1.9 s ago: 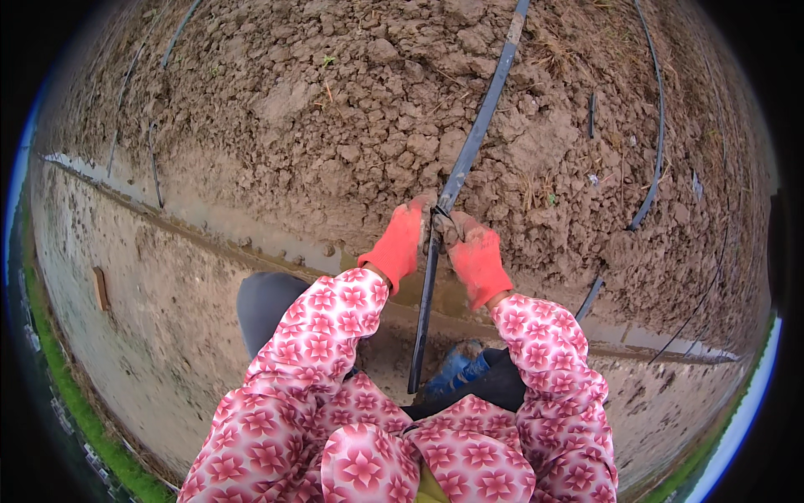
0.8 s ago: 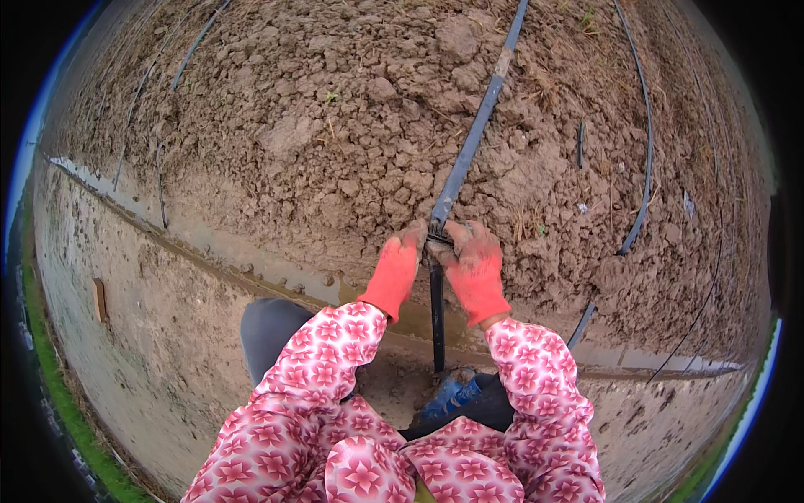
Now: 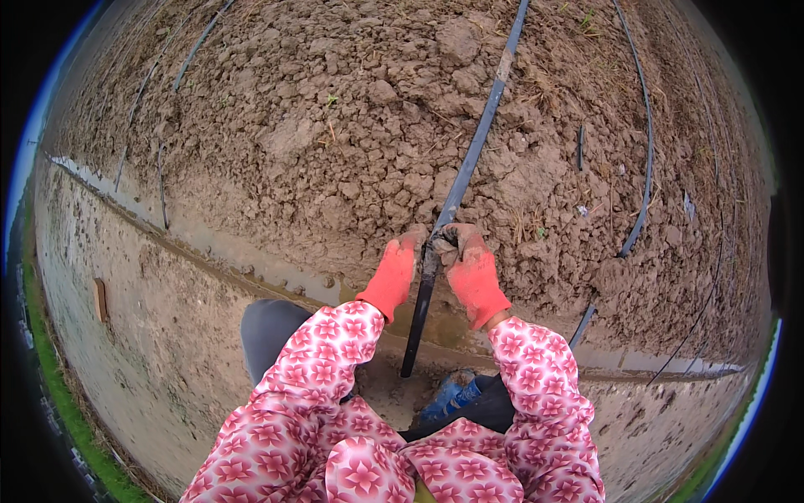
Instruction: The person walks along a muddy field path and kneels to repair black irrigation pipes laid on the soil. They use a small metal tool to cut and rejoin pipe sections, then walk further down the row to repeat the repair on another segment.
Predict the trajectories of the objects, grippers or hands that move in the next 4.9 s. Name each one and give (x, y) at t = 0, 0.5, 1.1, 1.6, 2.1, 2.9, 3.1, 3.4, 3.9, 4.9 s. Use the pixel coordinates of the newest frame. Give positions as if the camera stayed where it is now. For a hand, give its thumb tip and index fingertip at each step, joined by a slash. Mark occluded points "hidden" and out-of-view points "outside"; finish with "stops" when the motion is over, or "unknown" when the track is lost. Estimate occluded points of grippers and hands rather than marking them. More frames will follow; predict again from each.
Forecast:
thin black tie strip: (437, 236) (432, 252) (436, 255) (435, 253) (433, 254) (422, 254) (416, 251) (422, 250) (437, 252) (426, 254)
left hand: (411, 239)/(408, 240) (428, 260)/(425, 257) (422, 276)/(415, 264) (418, 275)/(416, 259) (418, 273)/(416, 268) (419, 274)/(417, 266) (411, 259)/(404, 260) (421, 248)/(416, 247) (416, 246)/(418, 250) (425, 271)/(416, 263)
right hand: (445, 249)/(445, 234) (457, 255)/(449, 241) (457, 264)/(451, 243) (452, 266)/(446, 259) (448, 266)/(445, 259) (432, 252)/(436, 255) (434, 253)/(442, 255) (438, 258)/(441, 259) (444, 255)/(450, 253) (440, 261)/(440, 260)

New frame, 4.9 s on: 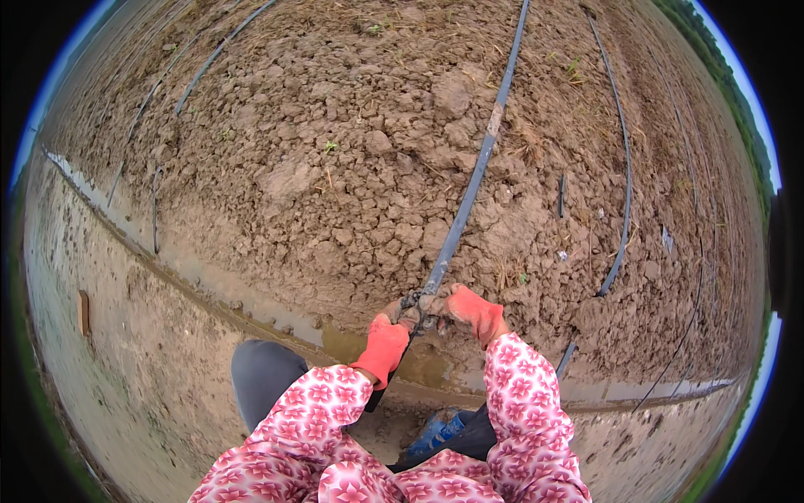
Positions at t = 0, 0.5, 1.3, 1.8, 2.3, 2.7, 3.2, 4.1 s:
black drip irrigation tape: (472, 191) (473, 185) (479, 173) (482, 174) (465, 187) (480, 197) (471, 186) (480, 169)
left hand: (414, 316)/(406, 308) (410, 294)/(406, 294) (416, 294)/(412, 303) (424, 297)/(416, 301) (412, 317)/(414, 307) (422, 309)/(413, 298) (388, 179)/(380, 187) (453, 109)/(430, 102)
right hand: (430, 307)/(429, 306) (436, 306)/(439, 307) (416, 296)/(413, 296) (422, 290)/(424, 292) (425, 309)/(429, 314) (425, 306)/(425, 306) (425, 308)/(418, 302) (422, 305)/(428, 307)

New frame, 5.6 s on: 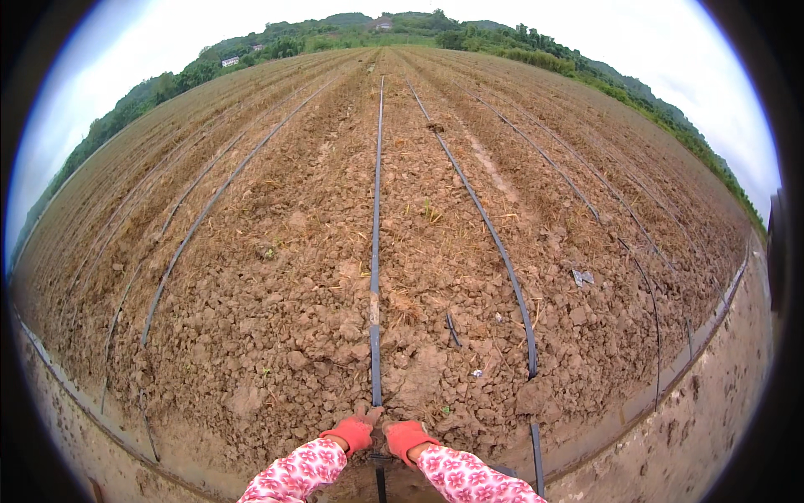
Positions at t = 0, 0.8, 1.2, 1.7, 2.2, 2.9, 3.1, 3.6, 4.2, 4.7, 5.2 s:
black drip irrigation tape: (518, 292) (518, 292) (518, 292) (518, 292) (518, 292) (518, 292) (518, 292) (524, 299) (516, 280) (509, 276) (466, 219)
large dirt clod: (533, 397) (533, 397) (540, 395) (535, 393) (541, 383) (570, 357) (571, 367) hidden hidden hidden hidden
right hand: (392, 438)/(395, 432) (380, 438)/(381, 436) (536, 400)/(555, 389) (526, 399)/(556, 390) (532, 384)/(554, 376) (564, 359)/(587, 349) (573, 362)/(586, 358) (530, 386)/(540, 384) (526, 397)/(528, 397) (514, 375)/(515, 378) (488, 315)/(485, 309)

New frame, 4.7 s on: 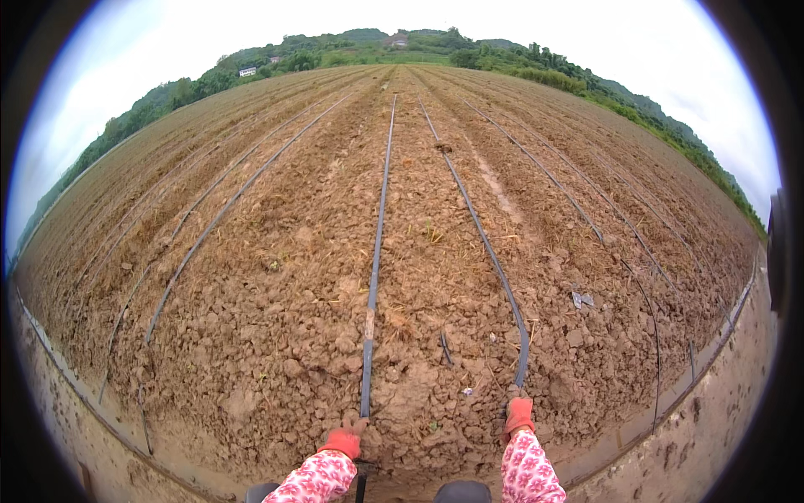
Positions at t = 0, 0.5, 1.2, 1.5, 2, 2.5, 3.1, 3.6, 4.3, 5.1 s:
black drip irrigation tape: (509, 296) (460, 238) (551, 199) (573, 217) (639, 153) (506, 264) (312, 223) (485, 259) (520, 330) (531, 348)
left hand: (355, 443)/(367, 421) (360, 439)/(372, 418) (364, 438)/(370, 415) (364, 437)/(372, 416) (366, 433)/(372, 415) (370, 431)/(371, 413) (376, 426)/(368, 415) (363, 436)/(366, 413) (357, 444)/(370, 417) (356, 447)/(367, 417)
right hand: (509, 394)/(510, 396) (469, 330)/(468, 325) (601, 278)/(596, 278) (623, 284)/(620, 279) (692, 207)/(682, 198) (544, 340)/(540, 336) (286, 312)/(281, 312) (523, 345)/(517, 341) (528, 427)/(538, 428) (540, 433)/(547, 427)

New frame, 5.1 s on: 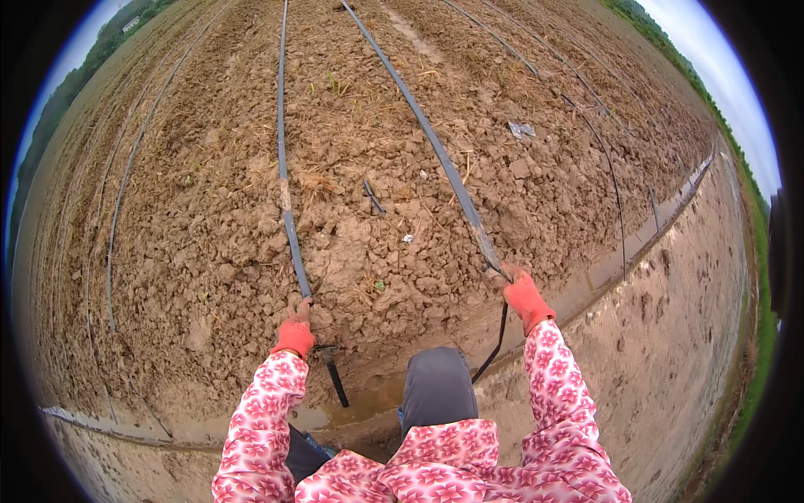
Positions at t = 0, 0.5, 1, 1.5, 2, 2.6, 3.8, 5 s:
black drip irrigation tape: (455, 180) (415, 149) (406, 130) (321, 77) (326, 93) (410, 140) outside outside
short black tape offcut: (373, 196) (373, 196) (373, 196) (373, 196) (373, 196) (373, 196) (373, 196) (333, 366)
right hand: (492, 277)/(498, 269) (447, 298)/(443, 308) (472, 300)/(472, 293) (497, 297)/(491, 289) (499, 301)/(490, 300) (497, 312)/(491, 312) (401, 209)/(409, 200) (329, 377)/(323, 372)

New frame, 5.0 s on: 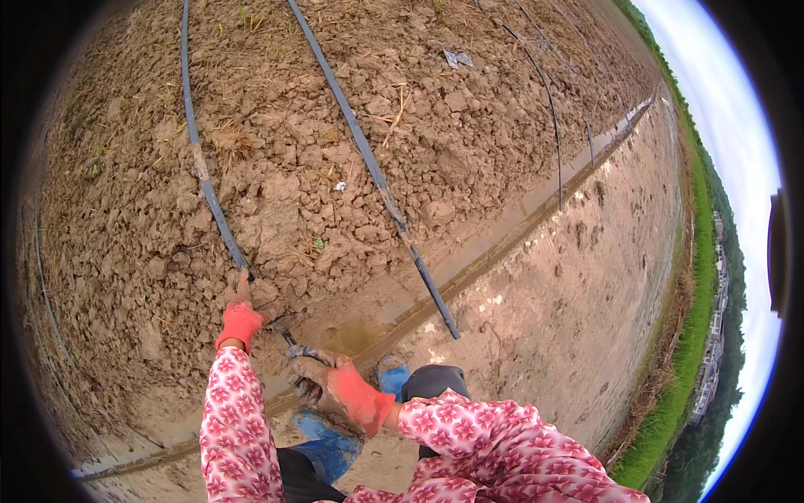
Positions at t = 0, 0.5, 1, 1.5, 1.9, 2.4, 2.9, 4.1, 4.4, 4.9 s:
black drip irrigation tape: (371, 163) (371, 163) (371, 163) (371, 163) (371, 163) (371, 163) (371, 163) (371, 163) (371, 163) (384, 147)
short black tape offcut: (301, 352) (410, 453) hidden hidden hidden outside (731, 387) (510, 368) (433, 298) (385, 240)
left hand: (266, 316)/(243, 270) (309, 443)/(304, 431) outside outside unknown
right hand: (302, 366)/(292, 360) (433, 418)/(411, 418) (689, 461)/(675, 493) unknown

